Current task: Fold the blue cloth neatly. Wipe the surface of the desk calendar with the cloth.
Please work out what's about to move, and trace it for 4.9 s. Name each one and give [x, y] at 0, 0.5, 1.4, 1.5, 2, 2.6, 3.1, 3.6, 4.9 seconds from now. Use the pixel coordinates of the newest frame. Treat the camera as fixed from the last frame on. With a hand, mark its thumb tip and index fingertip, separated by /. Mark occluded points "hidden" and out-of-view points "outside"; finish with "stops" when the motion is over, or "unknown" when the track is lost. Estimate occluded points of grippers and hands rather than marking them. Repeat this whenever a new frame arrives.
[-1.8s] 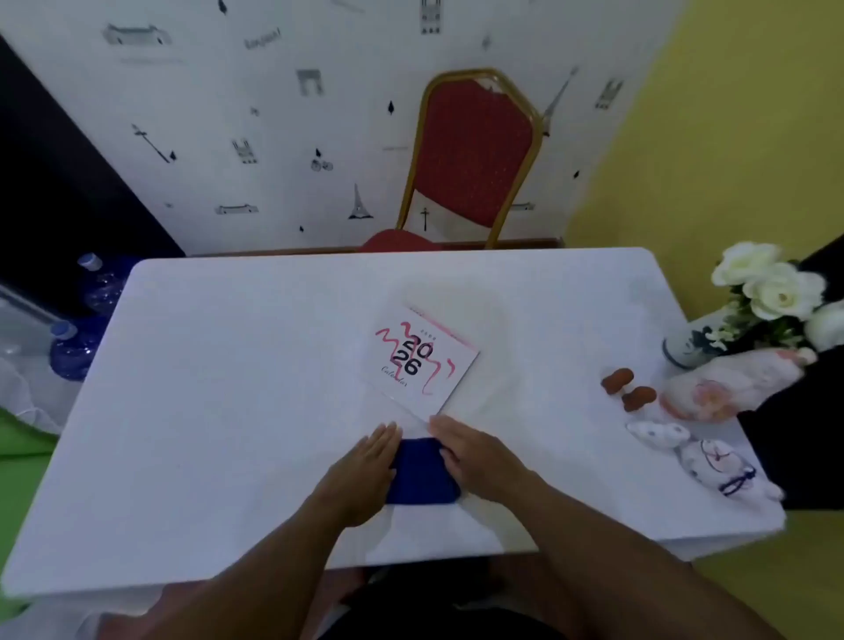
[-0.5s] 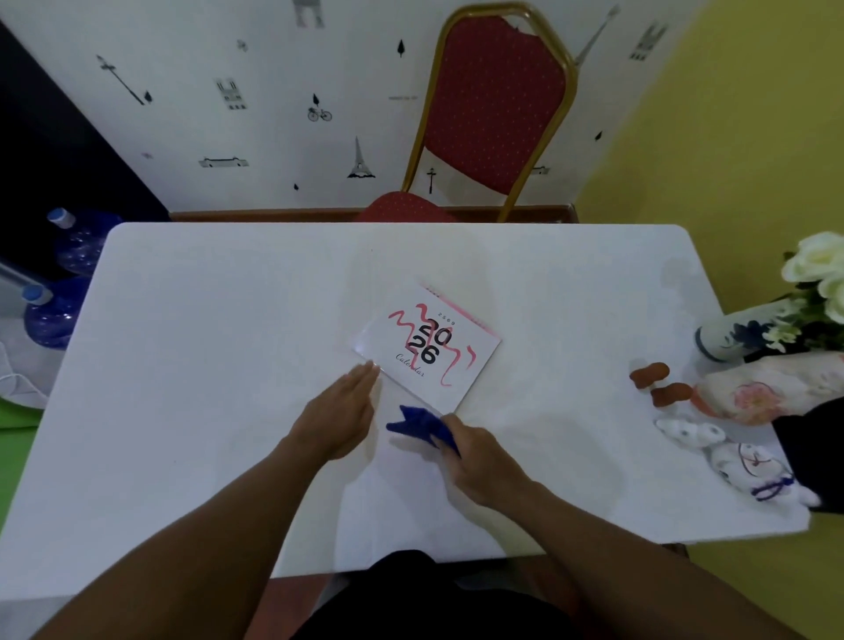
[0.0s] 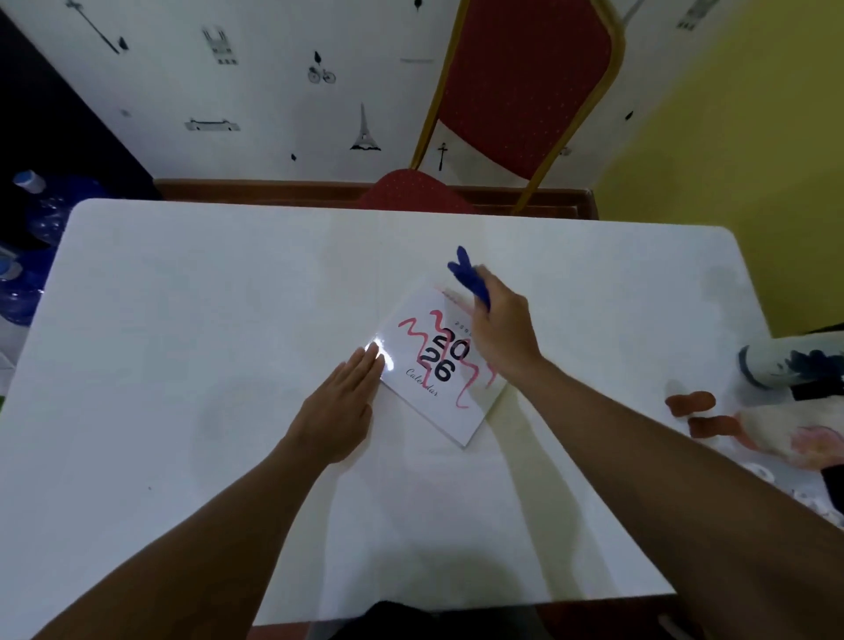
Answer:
blue cloth: [468, 276] [439, 313] [452, 384] [455, 387] [430, 293] [446, 389] [468, 340] [441, 385] [442, 335]
right hand: [474, 296]/[472, 270] [423, 338]/[413, 302] [443, 412]/[424, 384] [454, 415]/[432, 392] [452, 307]/[438, 279] [418, 423]/[414, 375] [443, 355]/[439, 323] [464, 404]/[451, 373] [423, 356]/[418, 322]

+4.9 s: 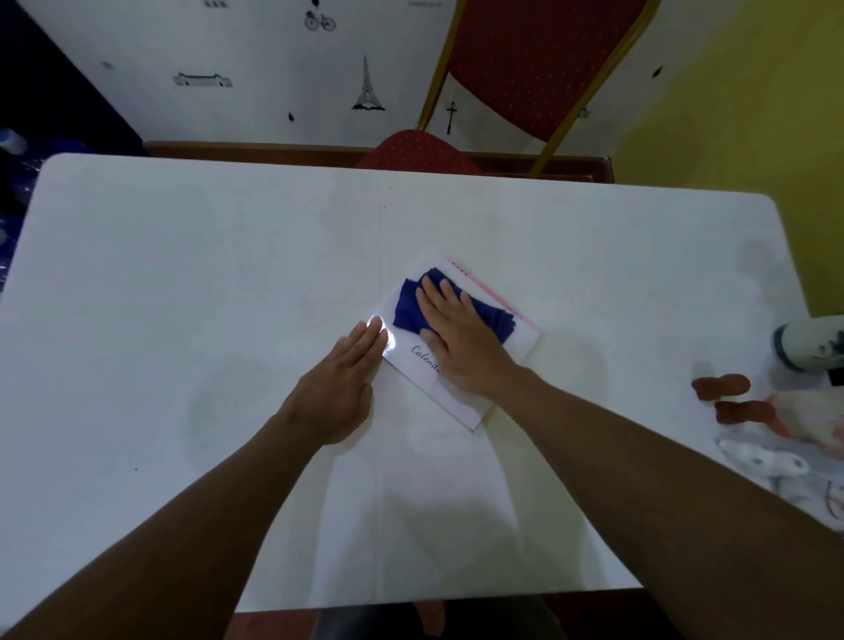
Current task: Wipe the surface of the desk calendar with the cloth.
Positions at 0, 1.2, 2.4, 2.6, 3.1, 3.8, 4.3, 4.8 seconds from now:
blue cloth: [451, 309] [451, 386] [435, 336] [452, 399] [450, 380] [451, 409] [448, 316] [460, 359]
left hand: [365, 373]/[381, 326] [363, 373]/[381, 327] [362, 369]/[381, 326] [355, 369]/[380, 324] [368, 373]/[386, 326] [360, 386]/[382, 327] [353, 385]/[380, 328] [342, 389]/[380, 328]
right hand: [430, 332]/[425, 294] [448, 407]/[427, 376] [427, 348]/[422, 309] [451, 403]/[431, 365] [438, 386]/[436, 344] [440, 424]/[433, 376] [437, 317]/[437, 278] [458, 356]/[447, 320]

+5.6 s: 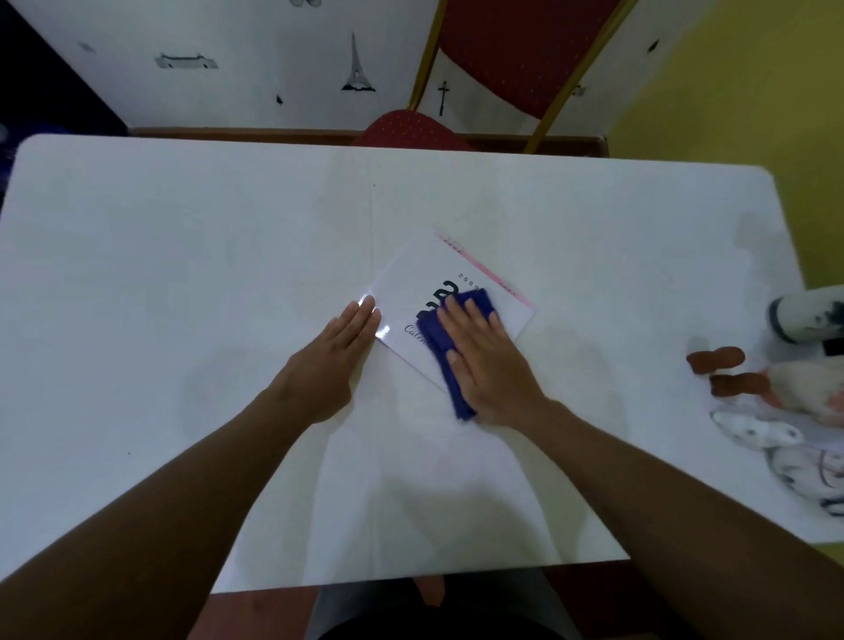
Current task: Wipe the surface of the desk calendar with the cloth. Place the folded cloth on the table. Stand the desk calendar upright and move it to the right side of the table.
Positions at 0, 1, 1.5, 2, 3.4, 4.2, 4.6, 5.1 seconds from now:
blue cloth: [458, 346] [452, 373] [472, 407] [477, 408] [471, 457] [467, 463] stops
white 2026 desk calendar: [447, 313] [447, 313] [447, 313] [447, 313] [447, 313] [448, 318] [438, 325] [457, 269]
left hand: [328, 369]/[371, 309] [396, 398]/[417, 337] [449, 388]/[464, 337] [432, 409]/[446, 399] [440, 444]/[445, 449] [386, 316]/[381, 274] [402, 322]/[363, 283] [412, 281]/[374, 245]
right hand: [460, 344]/[452, 305] [455, 405]/[448, 393] [499, 398]/[506, 395] [524, 429]/[511, 409] [523, 449]/[516, 435] [493, 368]/[499, 369] [500, 359]/[506, 336] [522, 310]/[549, 274]

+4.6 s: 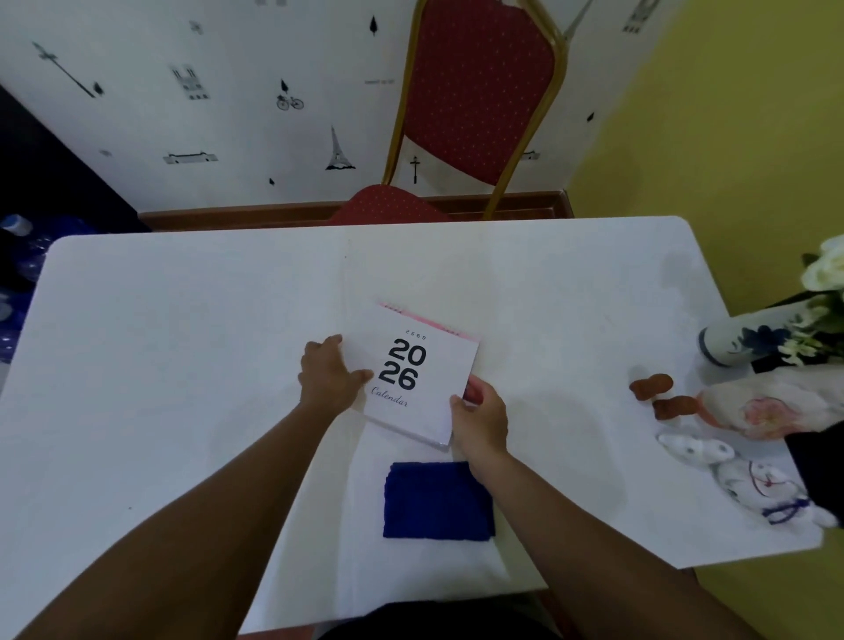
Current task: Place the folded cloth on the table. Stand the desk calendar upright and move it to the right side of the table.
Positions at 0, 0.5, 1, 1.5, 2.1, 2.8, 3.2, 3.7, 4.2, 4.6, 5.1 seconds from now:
white 2026 desk calendar: [406, 372] [413, 324] [419, 347] [418, 350] [420, 355] [420, 351] [420, 353] [544, 312] [656, 303] [654, 310] [660, 312]
left hand: [372, 372]/[337, 340] [372, 337]/[340, 310] [379, 361]/[360, 335] [336, 393]/[355, 354] [331, 398]/[356, 354] [329, 395]/[332, 336] [374, 397]/[358, 322] [494, 338]/[495, 263] [602, 313]/[620, 253] [611, 308]/[619, 260] [607, 319]/[615, 272]
right hand: [460, 398]/[464, 378] [467, 355]/[485, 323] [469, 386]/[483, 341] [483, 388]/[463, 359] [485, 401]/[472, 368] [477, 390]/[494, 338] [472, 388]/[487, 326] [586, 355]/[613, 291] [689, 351]/[720, 310] [686, 363]/[718, 330] [690, 366]/[713, 342]

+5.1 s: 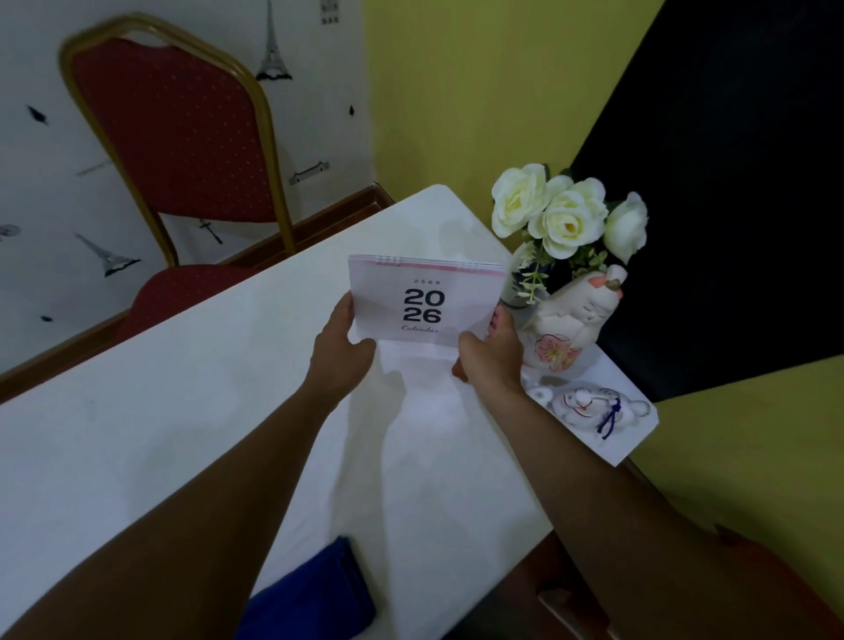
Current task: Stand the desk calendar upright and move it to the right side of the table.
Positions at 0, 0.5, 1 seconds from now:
white 2026 desk calendar: [425, 302] [441, 297] [443, 294]
left hand: [376, 337]/[361, 287] [395, 318]/[383, 273] [398, 311]/[383, 268]
right hand: [468, 343]/[484, 305] [477, 340]/[501, 308] [483, 339]/[498, 306]

